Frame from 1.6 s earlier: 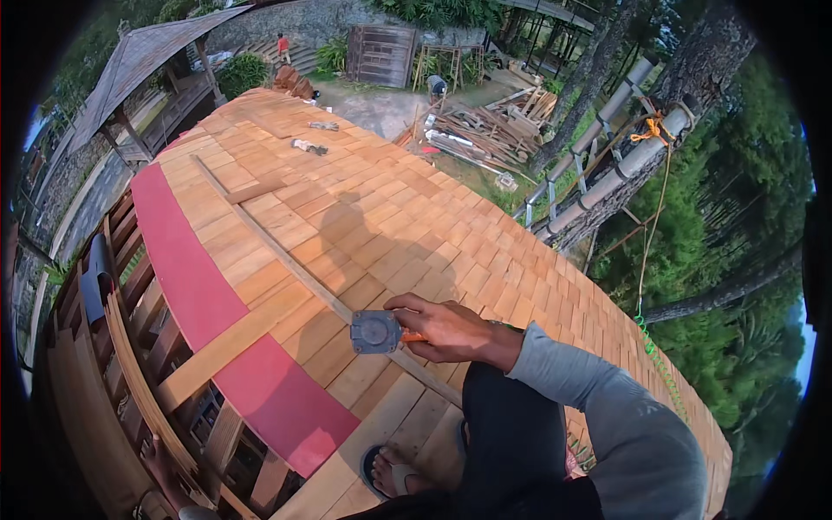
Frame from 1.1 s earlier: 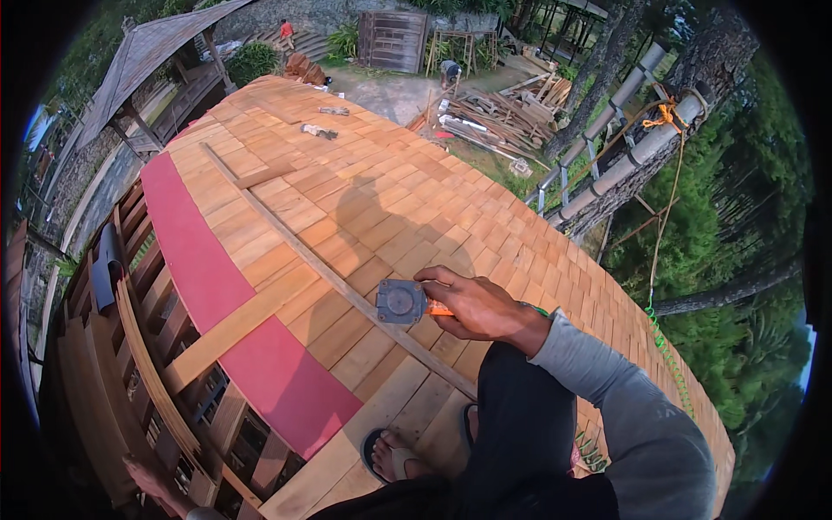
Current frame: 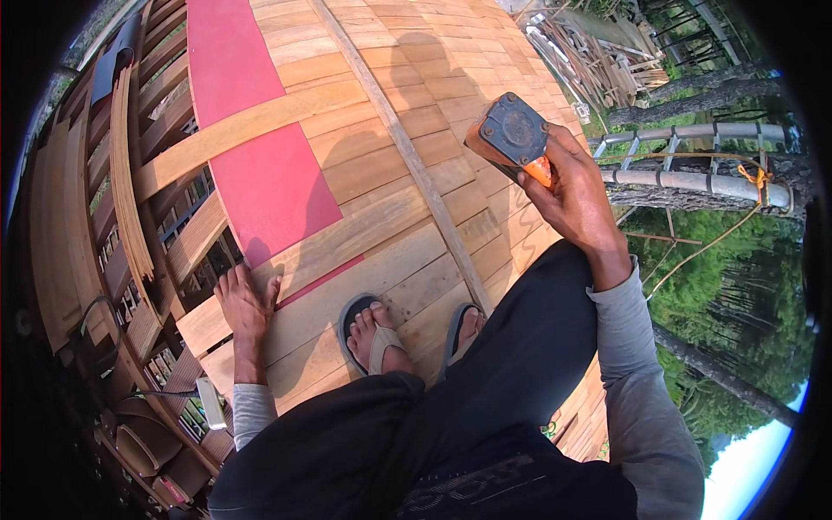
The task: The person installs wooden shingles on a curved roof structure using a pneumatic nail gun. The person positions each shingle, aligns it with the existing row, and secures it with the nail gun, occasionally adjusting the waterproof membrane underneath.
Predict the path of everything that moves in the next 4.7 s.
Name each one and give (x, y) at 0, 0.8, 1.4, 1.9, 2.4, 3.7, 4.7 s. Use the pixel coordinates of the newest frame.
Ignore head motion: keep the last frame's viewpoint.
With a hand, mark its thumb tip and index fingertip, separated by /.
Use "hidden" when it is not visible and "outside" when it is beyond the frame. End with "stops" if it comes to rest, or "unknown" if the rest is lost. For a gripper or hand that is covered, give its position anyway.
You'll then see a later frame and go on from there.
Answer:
orange pneumatic nail gun: (515, 140) (398, 196) (403, 219) (400, 213) (360, 215) (476, 140) (446, 127)
long wooden shingle: (316, 261) (304, 273) stops
long wooden shingle: hidden hidden hidden hidden hidden (285, 228) (310, 229)
left hand: (275, 277)/(247, 270) (286, 283)/(253, 271) (290, 282)/(255, 269) (203, 253)/(182, 254) (125, 238)/(138, 243) (239, 243)/(216, 256) (231, 245)/(212, 263)
right hand: (529, 175)/(527, 142) (413, 211)/(406, 177) (414, 236)/(410, 211) (414, 229)/(409, 212) (392, 238)/(378, 206) (496, 161)/(492, 136) (467, 155)/(466, 129)

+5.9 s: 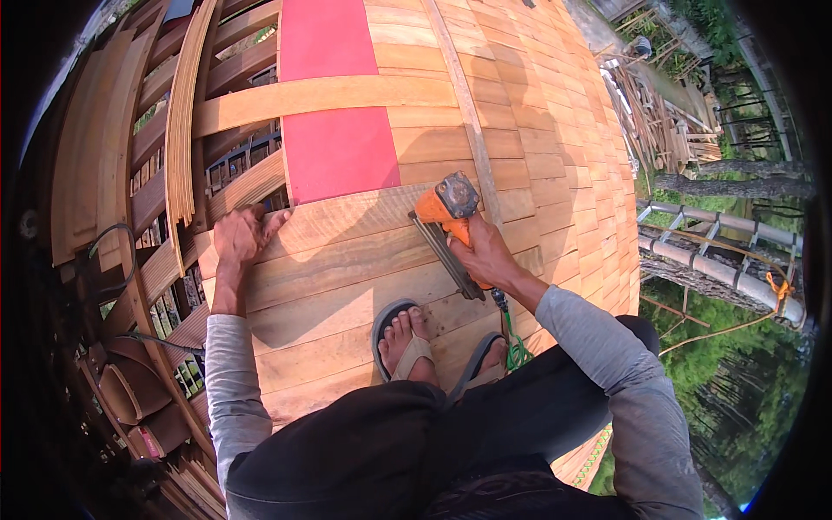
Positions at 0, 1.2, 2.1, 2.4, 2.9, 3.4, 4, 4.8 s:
orange pneumatic nail gun: (449, 213) (449, 193) (456, 209) (516, 166) (595, 187) (578, 173) (551, 176) (444, 177)
long wooden shingle: hidden hidden (105, 107) (206, 38) (329, 157) (336, 173) (365, 170) (340, 176)
left hand: (287, 214)/(259, 220) (251, 95)/(224, 78) (110, 190)/(113, 198) (159, 134)/(162, 127) (295, 138)/(279, 150) (285, 159)/(268, 171) (270, 165)/(251, 174) (278, 167)/(259, 179)
right hand: (452, 237)/(458, 205) (454, 216)/(457, 193) (468, 229)/(468, 201) (515, 193)/(519, 176) (587, 209)/(593, 196) (568, 200)/(573, 186) (544, 201)/(554, 186) (442, 199)/(453, 180)

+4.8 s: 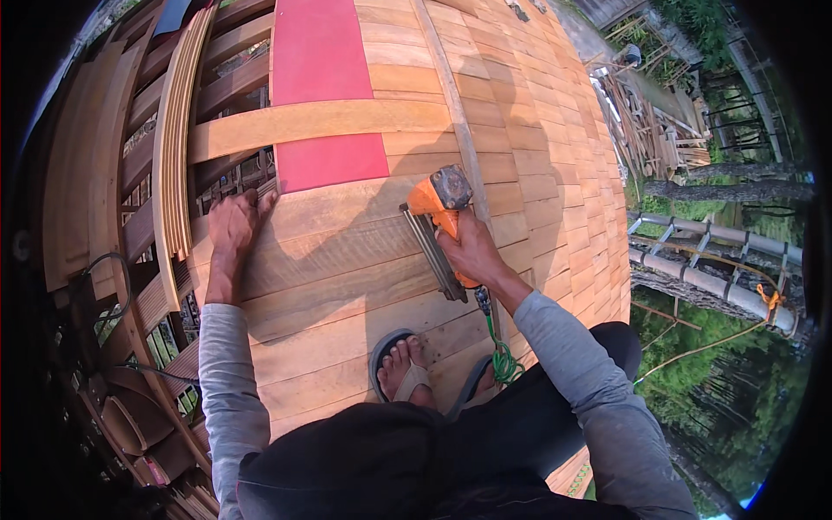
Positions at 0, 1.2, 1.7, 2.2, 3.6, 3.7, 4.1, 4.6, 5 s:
orange pneumatic nail gun: (439, 207) (415, 188) (418, 185) (425, 187) (432, 162) (433, 162) (434, 160) (437, 169) (441, 150)
long golden wooden shingle: (322, 120) (328, 116) (325, 114) (340, 127) (327, 157) (328, 156) (330, 152) (313, 147) (290, 158)
left hand: (271, 194)/(253, 206) (270, 155)/(268, 110) (252, 136)/(270, 113) (280, 191)/(273, 139) (282, 196)/(261, 154) (284, 199)/(263, 155) (281, 201)/(264, 159) (284, 200)/(266, 157) (287, 198)/(269, 156)
right hand: (438, 229)/(448, 209) (425, 221)/(433, 194) (428, 217)/(435, 189) (429, 215)/(438, 188) (431, 190)/(436, 167) (432, 193)/(436, 169) (434, 187)/(439, 170) (433, 196)/(439, 180) (435, 176)/(440, 162)

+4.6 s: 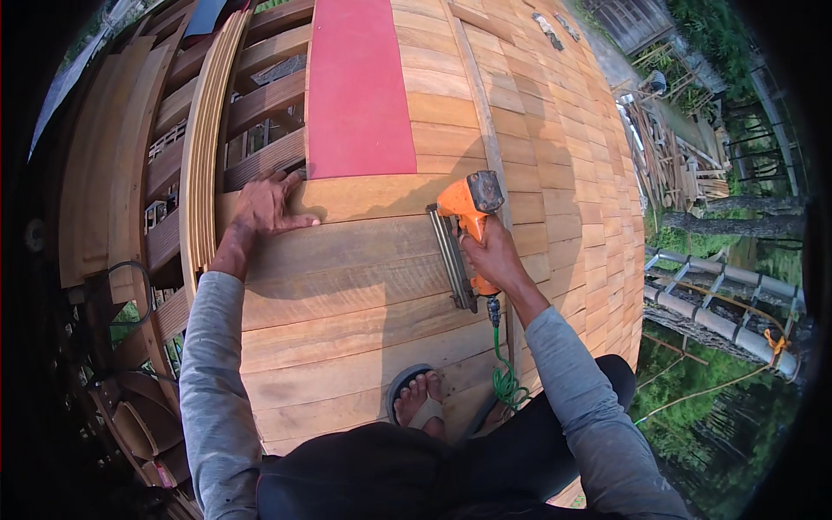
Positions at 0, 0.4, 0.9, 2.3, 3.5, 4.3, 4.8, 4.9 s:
orange pneumatic nail gun: (469, 208) (474, 190) (463, 174) (225, 189) (229, 281) (237, 361) (477, 320) (515, 318)
stack of wooden shingles: (205, 140) (205, 140) (208, 140) (181, 126) (176, 131) (179, 126) (207, 107) (208, 102)
left hand: (314, 226)/(297, 179) (317, 224)/(300, 178) (225, 233)/(202, 179) (187, 220)/(166, 171) (186, 215)/(164, 166) (185, 216)/(164, 169) (226, 205)/(190, 164) (228, 202)/(189, 160)
right hand: (463, 235)/(469, 218) (467, 216)/(472, 202) (460, 200)/(464, 183) (243, 221)/(251, 189) (262, 306)/(251, 274) (278, 374)/(264, 348) (520, 344)/(522, 319) (542, 344)/(548, 319)

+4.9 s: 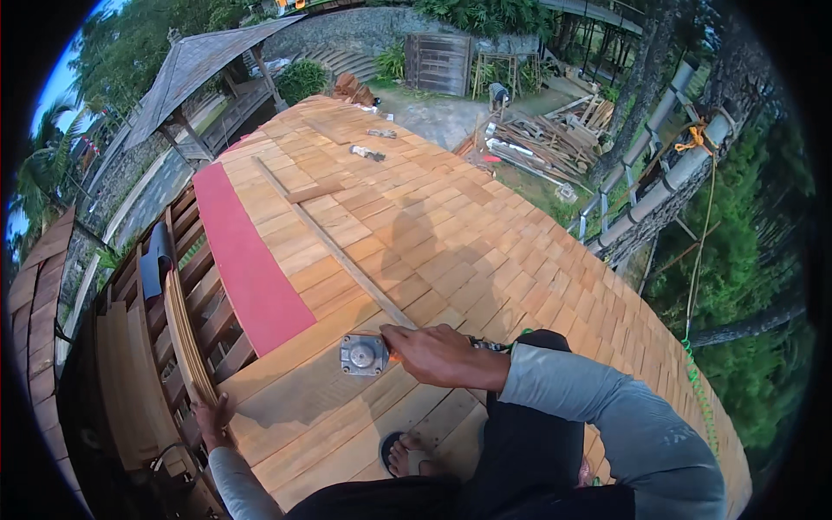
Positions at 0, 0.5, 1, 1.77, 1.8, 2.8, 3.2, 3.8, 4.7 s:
orange pneumatic nail gun: (367, 355) (351, 298) (370, 305) (385, 316) (383, 315) (353, 303) (346, 314) (351, 325) (362, 315)
long wooden shingle: hidden hidden hidden hidden hidden (207, 377) (191, 351) (173, 346) (291, 343)
left hand: (227, 399)/(190, 380) (254, 404)/(229, 380) (282, 399)/(265, 377) (320, 410)/(306, 386) (323, 412)/(309, 388) (315, 400)/(302, 377) (207, 367)/(192, 370) (184, 373)/(172, 380) (290, 359)/(285, 325)
right hand: (403, 358)/(392, 342) (395, 315)/(385, 301) (400, 317)/(394, 304) (397, 324)/(396, 313) (393, 325)/(392, 314) (364, 305)/(364, 297) (360, 312)/(359, 304) (373, 324)/(368, 315) (383, 315)/(377, 304)

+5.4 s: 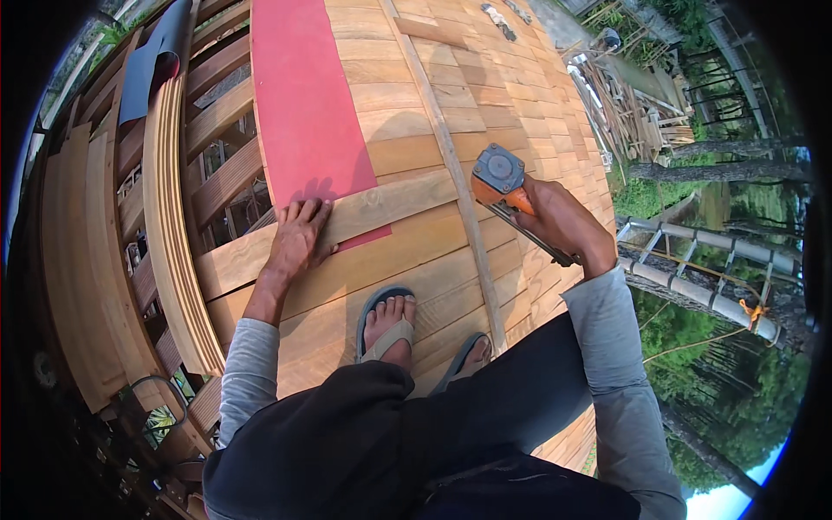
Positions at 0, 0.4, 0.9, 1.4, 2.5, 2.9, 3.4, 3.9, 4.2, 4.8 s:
orange pneumatic nail gun: (501, 183) (518, 175) (439, 187) (424, 195) (249, 222) (205, 243) (173, 276) (176, 274) (337, 209) (527, 171)
stack of wooden shingles: (169, 227) (169, 227) (169, 227) (169, 227) (159, 225) (161, 230) (149, 205) (155, 190) (149, 209) (149, 209)
left hand: (329, 249)/(325, 202) (333, 252)/(327, 213) (336, 247)/(329, 211) (341, 248)/(331, 213) (208, 325)/(193, 319) (215, 332)/(200, 325) (186, 330)/(173, 315) (182, 315)/(171, 303) (176, 321)/(164, 311) (127, 387)/(115, 382)
right hand: (520, 216)/(519, 193) (533, 210)/(535, 187) (438, 214)/(444, 198) (425, 219)/(432, 195) (263, 249)/(255, 221) (224, 268)/(218, 240) (215, 282)/(207, 261) (221, 293)/(206, 261) (384, 234)/(374, 211) (538, 222)/(544, 188)

